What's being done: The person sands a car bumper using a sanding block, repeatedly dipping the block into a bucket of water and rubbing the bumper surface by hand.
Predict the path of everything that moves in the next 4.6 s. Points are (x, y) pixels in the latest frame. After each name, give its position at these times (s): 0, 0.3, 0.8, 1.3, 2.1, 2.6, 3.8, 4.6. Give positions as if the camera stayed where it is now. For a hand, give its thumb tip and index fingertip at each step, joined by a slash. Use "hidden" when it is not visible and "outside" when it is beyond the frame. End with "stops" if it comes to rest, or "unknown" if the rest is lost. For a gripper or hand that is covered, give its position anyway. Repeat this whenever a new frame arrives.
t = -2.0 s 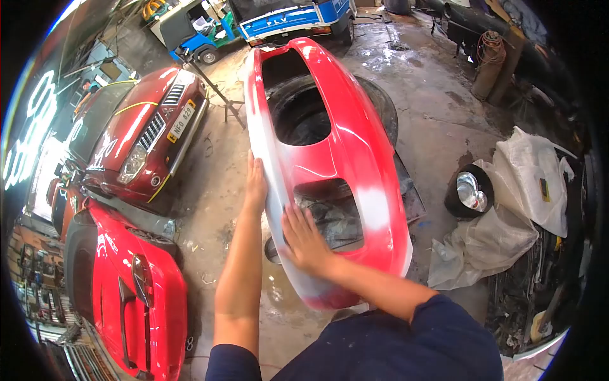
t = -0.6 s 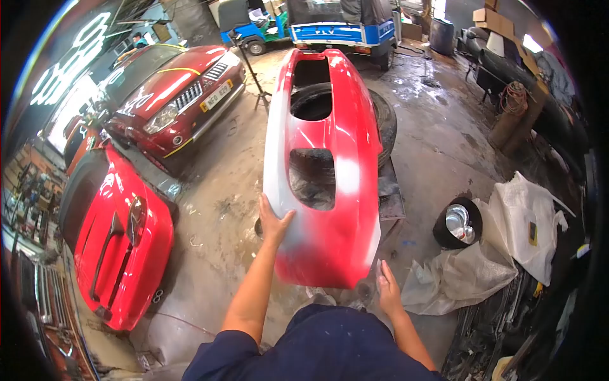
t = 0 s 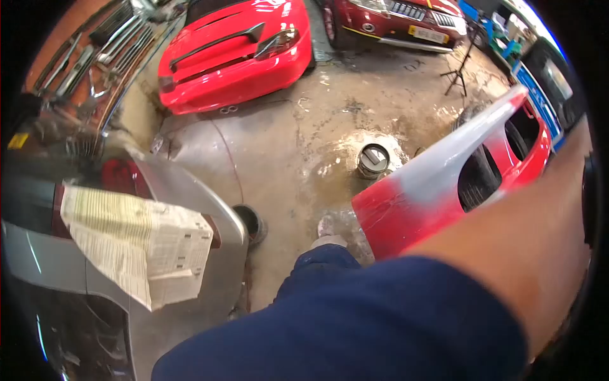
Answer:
small black and yellow sanding block: hidden hidden (364, 158) (337, 114) hidden hidden (379, 169) (413, 276)
dark sandpaper sheet: (374, 157) (374, 157) (374, 157) (374, 157) (374, 157) (376, 157) (364, 165) (411, 276)
left hand: (558, 111)/(551, 79) (557, 94)/(548, 70) (357, 150)/(360, 137) (344, 123)/(342, 121) (365, 159)/(367, 160) (366, 156)/(367, 156) (377, 160)/(379, 170) (409, 274)/(398, 271)
right hand: (447, 292)/(446, 277) (431, 264)/(431, 250) (372, 156)/(368, 152) (349, 109)/(340, 114) (377, 156)/(378, 153) (375, 159)/(376, 162) (366, 179)/(378, 190) (403, 272)/(425, 279)

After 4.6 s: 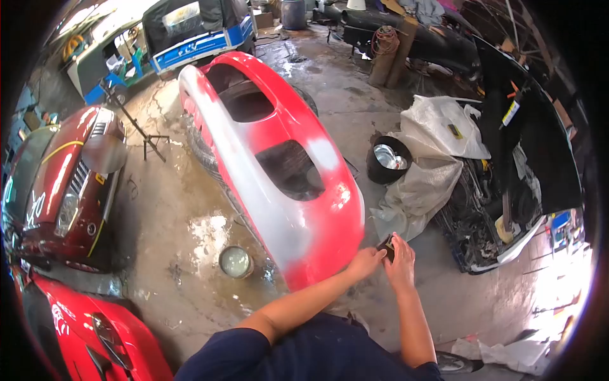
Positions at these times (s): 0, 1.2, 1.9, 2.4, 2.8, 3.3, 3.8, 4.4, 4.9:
small black and yellow sanding block: (387, 248) (226, 126) (238, 175) (227, 167) (227, 150) (218, 117) (335, 156) (334, 176) (343, 171)
dark sandpaper sheet: (387, 250) (226, 128) (238, 177) (228, 170) (228, 152) (216, 118) (333, 161) (332, 178) (341, 173)
left hand: (385, 251)/(378, 259) (300, 219)/(261, 231) (298, 217)/(259, 234) (297, 218)/(257, 233) (294, 214)/(252, 226) (293, 214)/(252, 225) (300, 205)/(285, 190) (339, 193)/(322, 192) (337, 194)/(324, 191)
right hand: (385, 259)/(393, 238) (239, 133)/(223, 131) (249, 174)/(242, 177) (239, 168)/(229, 168) (238, 150)/(226, 150) (221, 121)/(215, 114) (341, 171)/(331, 159) (334, 180)/(327, 170) (344, 183)/(339, 170)

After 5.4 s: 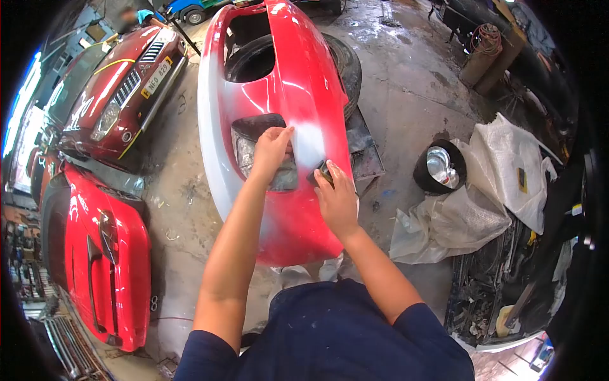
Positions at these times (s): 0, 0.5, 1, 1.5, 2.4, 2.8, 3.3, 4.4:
small black and yellow sanding block: (324, 172) (325, 172) (325, 172) (326, 172) (325, 172) (326, 172) (324, 172) (269, 116)
dark sandpaper sheet: (321, 174) (322, 174) (322, 174) (323, 174) (322, 174) (323, 173) (320, 173) (269, 119)
left hand: (291, 129)/(291, 134) (299, 141)/(292, 135) (298, 139)/(293, 135) (292, 148)/(285, 132) (277, 151)/(292, 141) (287, 145)/(292, 142) (281, 173)/(277, 171) (306, 195)/(293, 194)
right hand: (319, 189)/(318, 172) (319, 188)/(318, 173) (319, 188)/(318, 172) (319, 188)/(319, 171) (319, 189)/(319, 171) (319, 189)/(319, 171) (319, 187)/(317, 171) (279, 134)/(266, 121)

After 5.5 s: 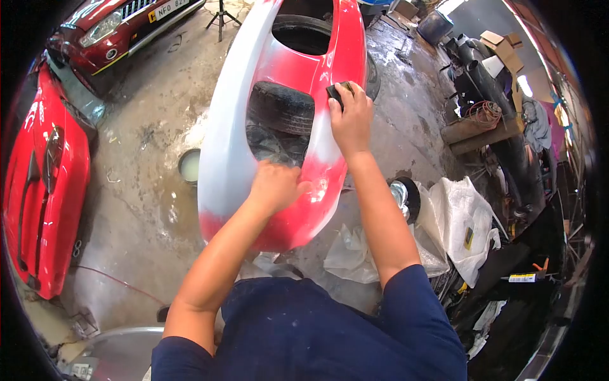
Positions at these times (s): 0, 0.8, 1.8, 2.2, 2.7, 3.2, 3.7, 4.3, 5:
small black and yellow sanding block: (340, 92) (336, 172) (317, 166) (306, 179) (301, 181) (301, 181) (302, 181) (302, 182) (340, 155)
dark sandpaper sheet: (335, 93) (329, 173) (312, 167) (297, 200) (290, 201) (290, 202) (290, 202) (291, 202) (336, 157)
left hand: (310, 187)/(292, 180) (321, 141)/(310, 136) (309, 177)/(306, 160) (294, 185)/(297, 164) (292, 186)/(296, 164) (292, 186)/(297, 165) (292, 186)/(297, 165) (292, 185)/(297, 164) (323, 176)/(305, 151)
right hand: (333, 108)/(337, 89) (325, 185)/(331, 167) (310, 186)/(319, 169) (328, 143)/(330, 143) (327, 131)/(332, 139) (328, 130)/(332, 139) (328, 131)/(333, 139) (328, 130)/(334, 138) (334, 183)/(345, 154)

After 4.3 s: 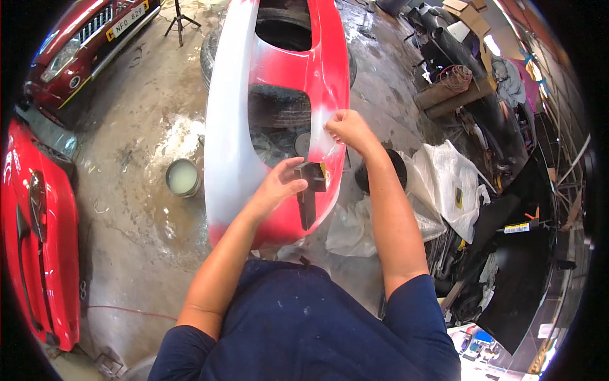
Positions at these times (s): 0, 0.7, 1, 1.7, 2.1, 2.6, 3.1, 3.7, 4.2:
small black and yellow sanding block: (313, 177) (345, 147) (337, 99) (335, 101) (343, 102) (335, 134) (340, 158) (344, 104) (327, 151)
dark sandpaper sheet: (306, 198) (342, 150) (333, 101) (332, 103) (339, 104) (332, 136) (338, 160) (341, 106) (323, 154)
left hand: (306, 182)/(302, 161) (331, 169)/(310, 148) (331, 177)/(306, 148) (326, 182)/(303, 145) (327, 182)/(303, 145) (326, 182)/(304, 144) (328, 182)/(307, 144) (325, 185)/(304, 146) (326, 182)/(303, 155)
right hand: (326, 124)/(332, 130) (343, 174)/(350, 146) (332, 120)/(335, 99) (337, 118)/(329, 100) (342, 119)/(337, 101) (335, 155)/(333, 138) (340, 174)/(337, 159) (340, 120)/(338, 102) (330, 161)/(321, 147)

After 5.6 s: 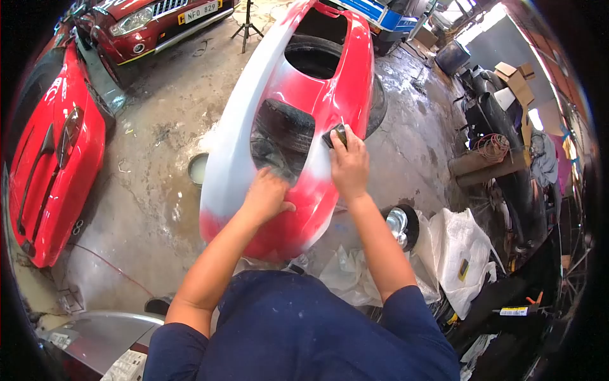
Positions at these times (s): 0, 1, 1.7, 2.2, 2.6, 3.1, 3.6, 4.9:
small black and yellow sanding block: (337, 136) (313, 194) (309, 175) (310, 160) (320, 181) (341, 234) (348, 237) (322, 175)
dark sandpaper sheet: (331, 139) (309, 196) (306, 176) (307, 162) (317, 181) (337, 235) (345, 237) (319, 176)
left hand: (291, 210)/(283, 192) (293, 209)/(283, 191) (293, 210)/(283, 192) (293, 211)/(283, 191) (293, 209)/(284, 191) (314, 169)/(304, 156) (323, 138)/(315, 137) (296, 198)/(288, 178)
right hand: (333, 159)/(329, 141) (313, 202)/(310, 187) (313, 184)/(308, 167) (314, 176)/(307, 161) (324, 200)/(315, 185) (336, 248)/(339, 232) (342, 250)/(349, 234) (322, 193)/(315, 176)

